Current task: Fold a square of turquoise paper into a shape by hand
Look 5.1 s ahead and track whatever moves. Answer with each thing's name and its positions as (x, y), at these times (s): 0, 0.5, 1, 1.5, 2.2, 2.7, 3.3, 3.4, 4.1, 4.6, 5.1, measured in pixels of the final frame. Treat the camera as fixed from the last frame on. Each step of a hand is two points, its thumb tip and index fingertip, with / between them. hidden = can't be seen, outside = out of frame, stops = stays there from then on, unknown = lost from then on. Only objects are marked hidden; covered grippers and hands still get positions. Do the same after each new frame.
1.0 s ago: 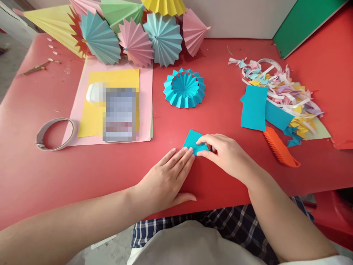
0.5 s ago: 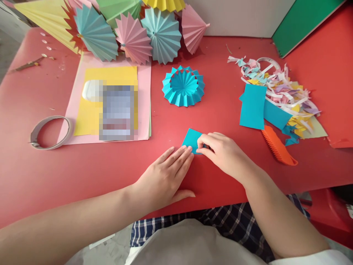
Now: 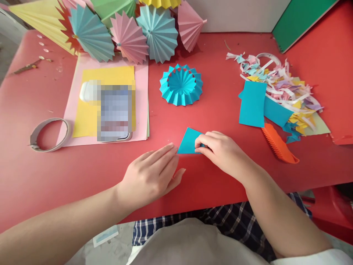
right hand: (198, 148)/(198, 150) (201, 148)/(198, 149) (202, 148)/(200, 150) (208, 148)/(201, 148) (209, 147)/(201, 149) (203, 149)/(201, 149) (208, 147)/(201, 147) stops

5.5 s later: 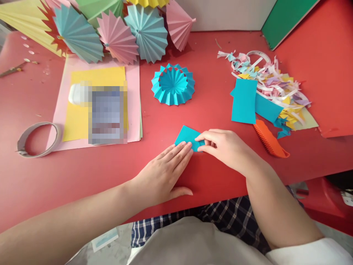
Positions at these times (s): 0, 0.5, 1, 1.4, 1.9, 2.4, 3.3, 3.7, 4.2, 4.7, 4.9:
folded turquoise paper square: (189, 138) (188, 138) (188, 137) (188, 137) (188, 137) (189, 138) (187, 137) (191, 147) (187, 151) (183, 150) (187, 140)
left hand: (193, 195)/(194, 152) (193, 196)/(194, 153) (195, 192)/(195, 152) (196, 187)/(196, 151) (195, 183)/(193, 153) (189, 171)/(186, 153) (184, 161)/(188, 140) (177, 150)/(179, 146) (176, 153)/(177, 154) (177, 155)/(166, 159) (168, 144)/(163, 158)
right hand: (200, 147)/(196, 142) (201, 144)/(196, 141) (198, 146)/(196, 147) (196, 147)/(197, 146) (196, 148)/(197, 147) (198, 149)/(196, 147) (197, 143)/(194, 147) (190, 153)/(187, 144) (194, 146)/(193, 147) (196, 144)/(196, 142) (202, 138)/(200, 137)

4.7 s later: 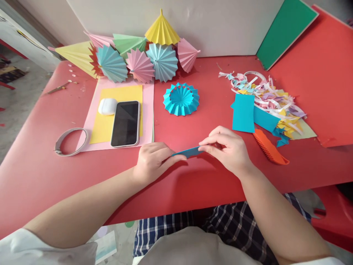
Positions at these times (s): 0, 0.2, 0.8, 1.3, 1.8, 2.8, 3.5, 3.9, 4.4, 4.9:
folded turquoise paper square: (189, 152) (192, 144) (189, 142) (187, 140) (188, 141) (190, 139) (194, 138) (194, 139) (191, 139) (189, 138)
left hand: (185, 156)/(175, 160) (177, 147)/(172, 159) (187, 154)/(170, 120) (186, 152)/(189, 147) (187, 156)/(191, 145) (187, 156)/(189, 142) (183, 152)/(187, 144) (180, 154)/(187, 144) (186, 154)/(189, 146) (186, 154)/(187, 147)
right hand: (200, 147)/(200, 146) (206, 142)/(204, 142) (203, 140)/(201, 134) (199, 146)/(197, 141) (196, 150)/(194, 151) (194, 150)/(190, 141) (197, 146)/(194, 139) (198, 146)/(196, 139) (195, 150)/(191, 142) (197, 149)/(193, 143)

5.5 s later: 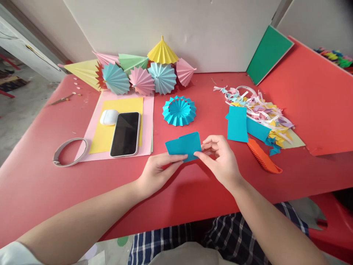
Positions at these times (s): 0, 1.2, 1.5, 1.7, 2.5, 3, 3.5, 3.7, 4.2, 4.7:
folded turquoise paper square: (185, 146) (184, 147) (185, 148) (187, 149) (189, 150) (190, 153) (188, 152) (186, 149) (185, 148) (184, 147)
left hand: (180, 163)/(188, 157) (182, 166)/(188, 161) (182, 165)/(189, 161) (183, 167)/(186, 150) (187, 171)/(185, 143) (188, 174)/(189, 149) (187, 172)/(188, 147) (184, 167)/(184, 145) (185, 162)/(184, 146) (182, 159)/(175, 136)
right hand: (196, 153)/(201, 143) (200, 154)/(196, 139) (198, 154)/(194, 150) (196, 153)/(194, 155) (195, 155)/(189, 156) (194, 155)/(190, 161) (200, 152)/(192, 162) (195, 169)/(185, 161) (191, 166)/(186, 160) (192, 157)/(197, 157)

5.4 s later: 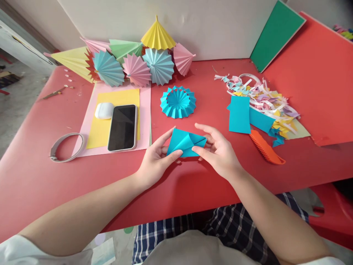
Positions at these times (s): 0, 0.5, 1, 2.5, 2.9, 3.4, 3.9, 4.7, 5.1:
folded turquoise paper square: (186, 143) (186, 146) (185, 146) (183, 148) (183, 147) (182, 146) (181, 145) (181, 146) (183, 150)
left hand: (182, 152)/(174, 128) (184, 153)/(184, 144) (183, 152)/(183, 143) (184, 154)/(180, 135) (183, 151)/(178, 134) (183, 151)/(177, 134) (181, 149)/(178, 137) (181, 150)/(179, 141) (184, 154)/(182, 142)
right hand: (194, 147)/(194, 125) (200, 140)/(194, 133) (198, 141)/(199, 137) (194, 146)/(196, 145) (192, 153)/(192, 145) (193, 151)/(192, 143) (195, 147)/(193, 139) (194, 147)/(195, 142) (190, 150)/(193, 148)

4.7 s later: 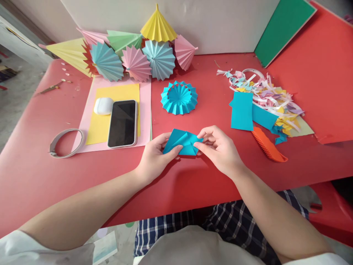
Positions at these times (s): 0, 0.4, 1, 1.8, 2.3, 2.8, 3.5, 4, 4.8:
folded turquoise paper square: (183, 143) (185, 146) (184, 146) (194, 136) (195, 136) (192, 138) (191, 140) (192, 137) (192, 136)
left hand: (183, 147)/(180, 138) (185, 151)/(184, 139) (185, 151)/(183, 138) (179, 145)/(177, 128) (179, 144)/(173, 126) (183, 149)/(181, 132) (183, 149)/(185, 144) (179, 147)/(182, 144) (173, 143)/(180, 137)
right hand: (196, 144)/(197, 139) (192, 147)/(194, 144) (192, 148)/(194, 145) (202, 137)/(204, 135) (204, 136)/(206, 134) (200, 139)/(202, 137) (197, 145)/(197, 142) (202, 144)/(195, 143) (206, 143)/(197, 142)

